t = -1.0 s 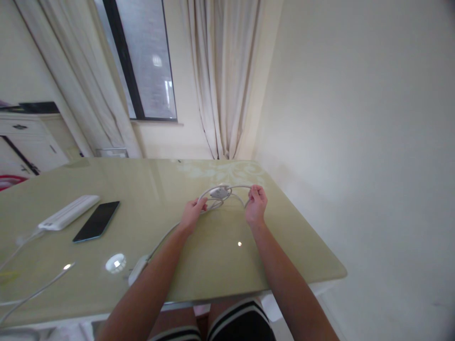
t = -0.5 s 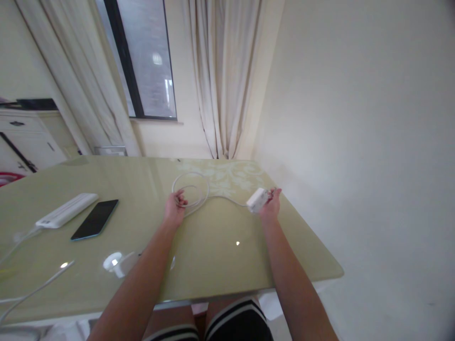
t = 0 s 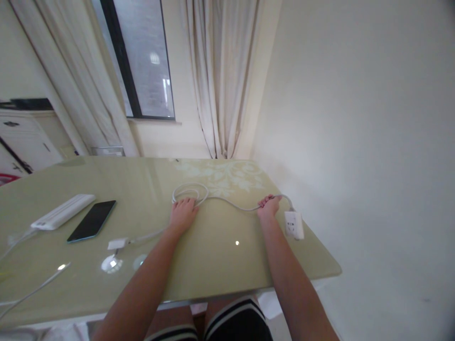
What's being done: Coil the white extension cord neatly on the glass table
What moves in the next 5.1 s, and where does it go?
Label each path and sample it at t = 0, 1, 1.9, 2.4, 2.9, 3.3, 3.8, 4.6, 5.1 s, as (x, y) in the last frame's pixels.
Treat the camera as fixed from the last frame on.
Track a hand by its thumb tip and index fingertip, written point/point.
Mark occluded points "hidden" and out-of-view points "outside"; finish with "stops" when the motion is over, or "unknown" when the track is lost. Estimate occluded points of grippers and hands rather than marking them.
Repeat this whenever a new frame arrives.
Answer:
white extension cord: (217, 198) (205, 204) (221, 203) (207, 203) (199, 203) (189, 203) (185, 196) (193, 203) (205, 195)
left hand: (198, 208)/(197, 202) (185, 191)/(188, 190) (208, 197)/(208, 205) (189, 188)/(193, 193) (196, 189)/(195, 193) (174, 184)/(178, 191) (204, 193)/(201, 193) (216, 205)/(215, 203) (166, 183)/(173, 181)

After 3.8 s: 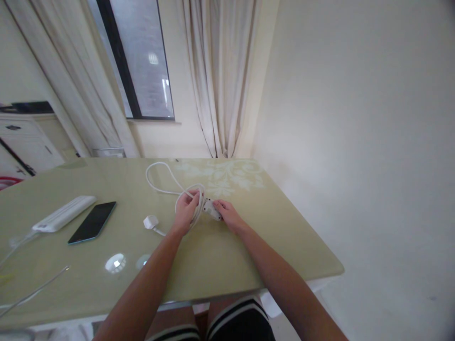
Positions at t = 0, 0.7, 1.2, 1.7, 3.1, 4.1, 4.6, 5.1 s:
white extension cord: (185, 196) (193, 203) (205, 195) (215, 187) (200, 185) (218, 183) (209, 188) (206, 192)
left hand: (203, 193)/(201, 193) (216, 204)/(215, 202) (166, 183)/(172, 181) (172, 197)/(164, 197) (165, 191)/(175, 194) (173, 177)/(177, 173) (164, 194)/(162, 196) (160, 201)/(160, 195)
right hand: (212, 201)/(209, 208) (213, 199)/(206, 203) (236, 189)/(233, 191) (256, 183)/(249, 186) (236, 187)/(236, 193) (275, 184)/(269, 191) (267, 184)/(261, 189) (262, 189)/(269, 181)

